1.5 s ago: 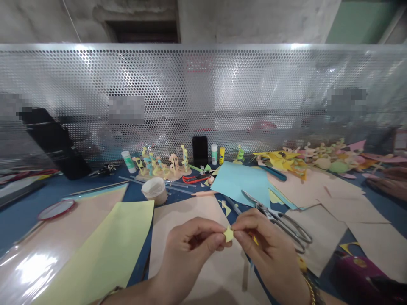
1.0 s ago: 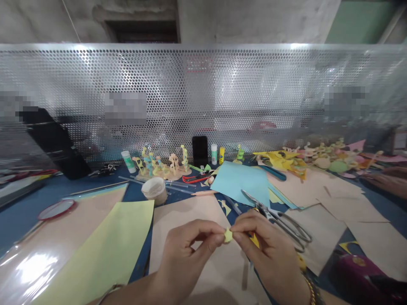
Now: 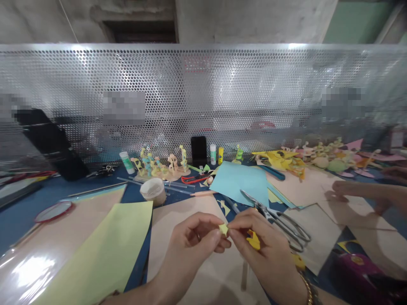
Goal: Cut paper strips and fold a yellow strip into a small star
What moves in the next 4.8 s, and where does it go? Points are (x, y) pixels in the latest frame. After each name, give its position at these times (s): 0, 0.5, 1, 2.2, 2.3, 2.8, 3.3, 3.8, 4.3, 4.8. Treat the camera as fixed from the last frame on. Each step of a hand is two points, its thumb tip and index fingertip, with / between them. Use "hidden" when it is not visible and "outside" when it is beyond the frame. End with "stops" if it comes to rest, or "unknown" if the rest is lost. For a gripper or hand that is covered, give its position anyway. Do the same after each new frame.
small yellow paper star: (224, 229) (224, 230) (223, 230) (225, 227) (225, 228) (223, 228) (221, 228) (211, 247) (212, 251) (211, 252)
left hand: (224, 232)/(223, 228) (226, 237)/(225, 230) (226, 236)/(225, 231) (218, 233)/(223, 233) (219, 234)/(223, 233) (223, 232)/(220, 222) (223, 231)/(222, 226) (213, 245)/(206, 238) (213, 246)/(208, 252) (210, 245)/(207, 257)
right hand: (232, 230)/(230, 234) (233, 230)/(230, 236) (233, 230)/(229, 236) (232, 227)/(230, 235) (232, 227)/(230, 235) (231, 227)/(229, 232) (228, 232)/(224, 236) (220, 245)/(208, 242) (219, 252)/(216, 257) (219, 251)/(215, 256)

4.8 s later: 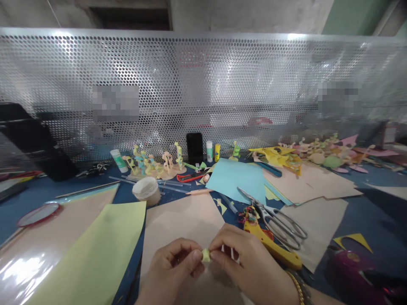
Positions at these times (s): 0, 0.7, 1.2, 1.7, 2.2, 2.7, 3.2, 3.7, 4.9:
left hand: (205, 248)/(202, 260) (203, 250)/(201, 264) (205, 259)/(200, 254) (198, 255)/(202, 256) stops
right hand: (214, 254)/(210, 259) (214, 258)/(213, 268) (216, 250)/(215, 259) (215, 257)/(212, 262) (214, 257)/(207, 261) (214, 255)/(209, 260) (215, 252)/(211, 262) (215, 257)/(212, 267) (215, 259)/(210, 269)

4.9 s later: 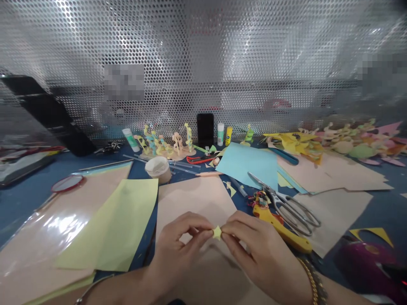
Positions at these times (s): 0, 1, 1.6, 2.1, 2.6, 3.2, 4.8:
small yellow paper star: (218, 232) (217, 232) (216, 236) (216, 236) (208, 202) stops
left hand: (209, 230)/(213, 233) (209, 232)/(212, 236) (209, 233)/(213, 239) (216, 240)/(218, 232) (208, 204)/(207, 202) (196, 195)/(198, 189) (127, 194)/(110, 195)

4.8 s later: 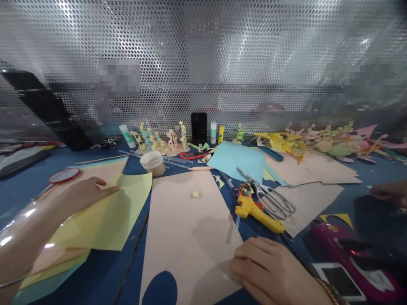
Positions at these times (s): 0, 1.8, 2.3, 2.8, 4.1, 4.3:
yellow paper sheet: (108, 213) hidden hidden (171, 232) (130, 221) (130, 221)
light blue paper sheet: (238, 162) (238, 162) (238, 162) (238, 162) (226, 143) (227, 145)
right hand: (240, 273)/(230, 275) (238, 269)/(232, 274) (238, 268)/(232, 274) (242, 248)/(234, 249) (226, 153)/(229, 151) (230, 145)/(232, 146)

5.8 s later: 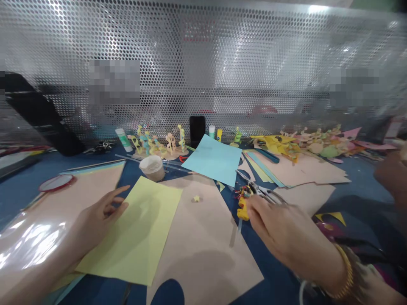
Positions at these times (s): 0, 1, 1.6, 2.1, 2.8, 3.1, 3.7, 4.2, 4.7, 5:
light blue paper sheet: (214, 160) (214, 160) (214, 160) (214, 160) (221, 156) (223, 158) (222, 157) (222, 157) (222, 157) (230, 148)
left hand: (129, 200)/(127, 189) (187, 286)/(203, 237) (211, 282)/(223, 235) (194, 183)/(197, 182) (209, 170)/(209, 165) (208, 172)/(207, 170) unknown
right hand: (250, 210)/(253, 217) (254, 222)/(248, 201) (258, 225)/(250, 208) (258, 226)/(250, 211) (257, 227)/(250, 211) (257, 226)/(250, 211) (256, 231)/(246, 214) (260, 225)/(252, 210) (265, 222)/(252, 207) (262, 221)/(250, 207)

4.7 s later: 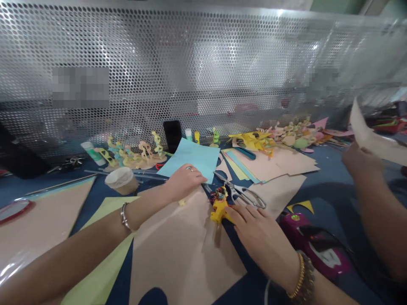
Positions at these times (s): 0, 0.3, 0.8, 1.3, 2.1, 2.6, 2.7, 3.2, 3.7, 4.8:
light blue paper sheet: (193, 158) (198, 153) (196, 155) (185, 159) (185, 160) stops
small white-rimmed tub: (121, 180) (121, 180) (121, 180) (121, 180) (121, 180) (121, 180) (121, 180) (121, 180) hidden (166, 255)
yellow hot glue gun: (221, 212) (221, 212) (221, 212) (221, 212) (225, 220) (225, 223) (225, 223) (225, 225) (226, 227) (224, 240)
right hand: (238, 223)/(225, 209) (234, 223)/(224, 210) (236, 223)/(222, 209) (236, 224)/(222, 208) (236, 228)/(222, 210) (238, 229)/(220, 212) (238, 230)/(221, 212) (240, 232)/(222, 213) (241, 231)/(224, 210) (200, 186)/(204, 181)

